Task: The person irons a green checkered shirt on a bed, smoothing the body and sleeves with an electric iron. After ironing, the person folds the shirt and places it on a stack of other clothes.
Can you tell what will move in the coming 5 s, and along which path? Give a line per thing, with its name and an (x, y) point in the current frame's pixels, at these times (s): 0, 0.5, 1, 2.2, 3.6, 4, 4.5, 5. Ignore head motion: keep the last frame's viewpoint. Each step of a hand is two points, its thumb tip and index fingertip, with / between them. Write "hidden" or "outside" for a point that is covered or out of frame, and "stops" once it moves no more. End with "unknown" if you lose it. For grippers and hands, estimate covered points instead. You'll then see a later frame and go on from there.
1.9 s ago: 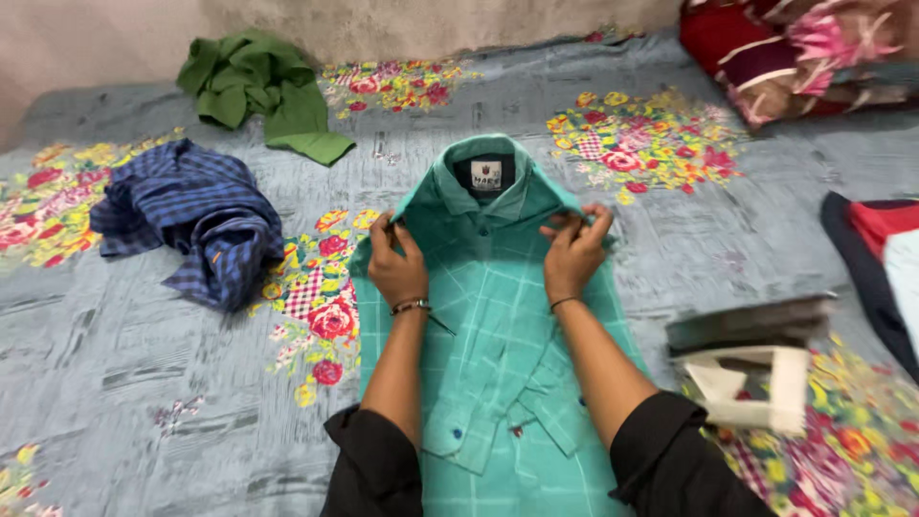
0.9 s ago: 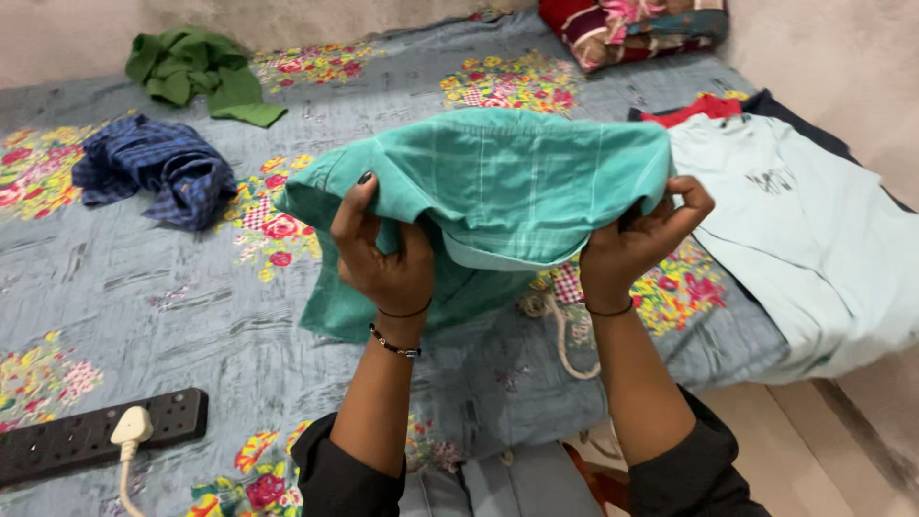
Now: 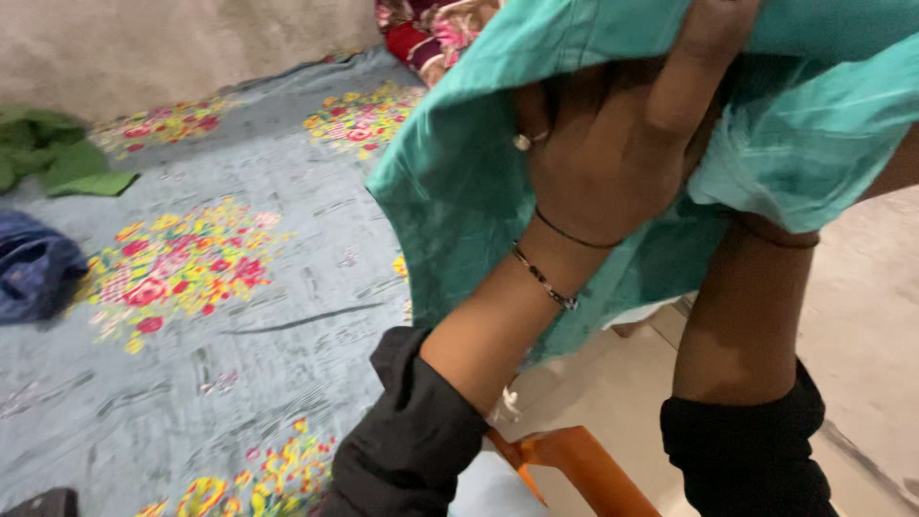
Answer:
teal green checkered shirt: (704, 158) (769, 202) outside (605, 195) (584, 182) (584, 188) (586, 193) (580, 185)
left hand: (684, 78)/outside (706, 197)/(646, 154) (916, 239)/(863, 183) (537, 115)/(499, 119) (503, 150)/(497, 147) (502, 163)/(504, 151) (509, 164)/(507, 149) (516, 165)/(512, 137)
right hand: (680, 25)/outside outside outside (590, 71)/(613, 60) (585, 191)/(588, 182) (599, 185)/(611, 179) (649, 172)/(668, 161) (646, 157)/(658, 160)

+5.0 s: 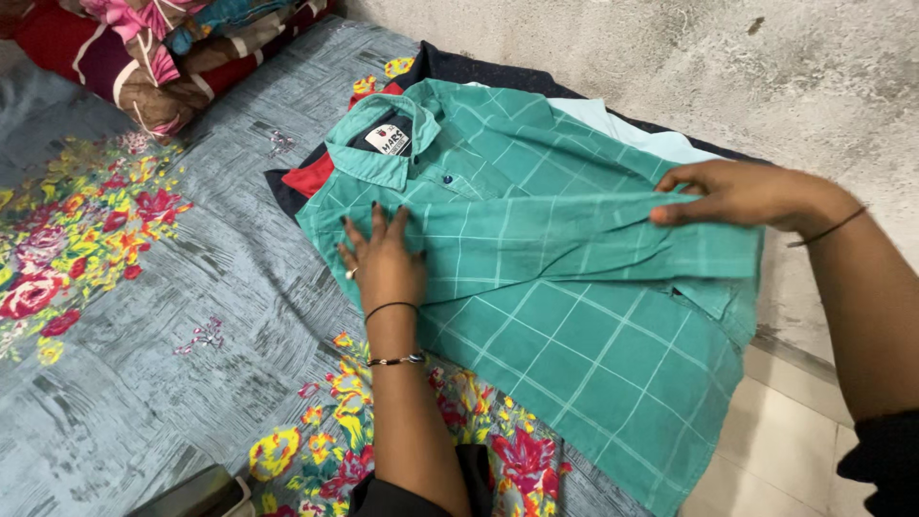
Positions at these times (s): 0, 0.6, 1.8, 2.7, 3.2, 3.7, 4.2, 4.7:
teal green checkered shirt: (543, 273) (553, 264) (568, 245) (559, 249) stops
left hand: (426, 254)/(404, 207) (669, 314)/(672, 263) (591, 252)/(567, 224) (585, 298)/(556, 242) (567, 307)/(550, 264) outside outside outside
right hand: (651, 223)/(655, 205) (683, 217)/(716, 213) (627, 292)/(638, 238) (585, 293)/(584, 246) (569, 303)/(586, 251) outside outside outside

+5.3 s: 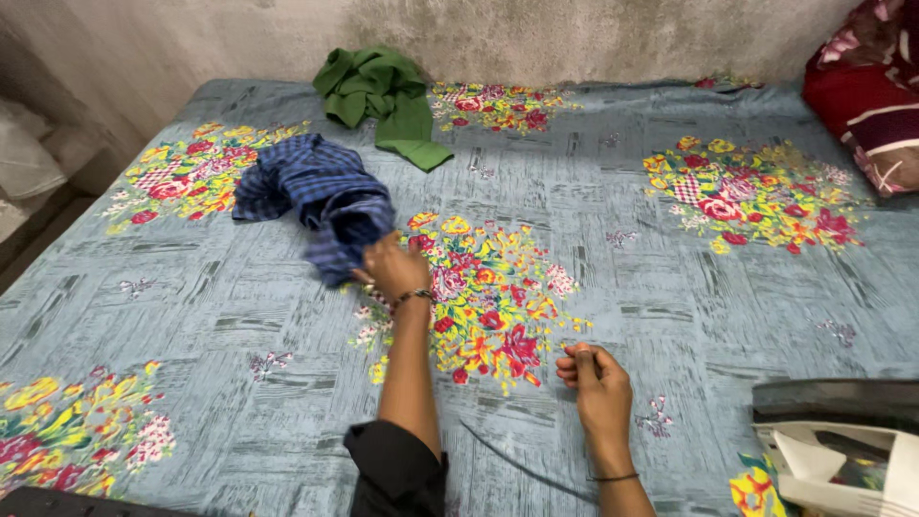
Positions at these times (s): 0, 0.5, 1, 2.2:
blue checkered shirt: (323, 201) (481, 282) (521, 360) (642, 453)
left hand: (416, 245)/(398, 236) (587, 378)/(601, 373) (493, 369)/(447, 347) (588, 445)/(589, 420)
right hand: (582, 345)/(566, 350) (628, 353)/(601, 354) (649, 429)/(631, 410) (873, 486)/(856, 492)

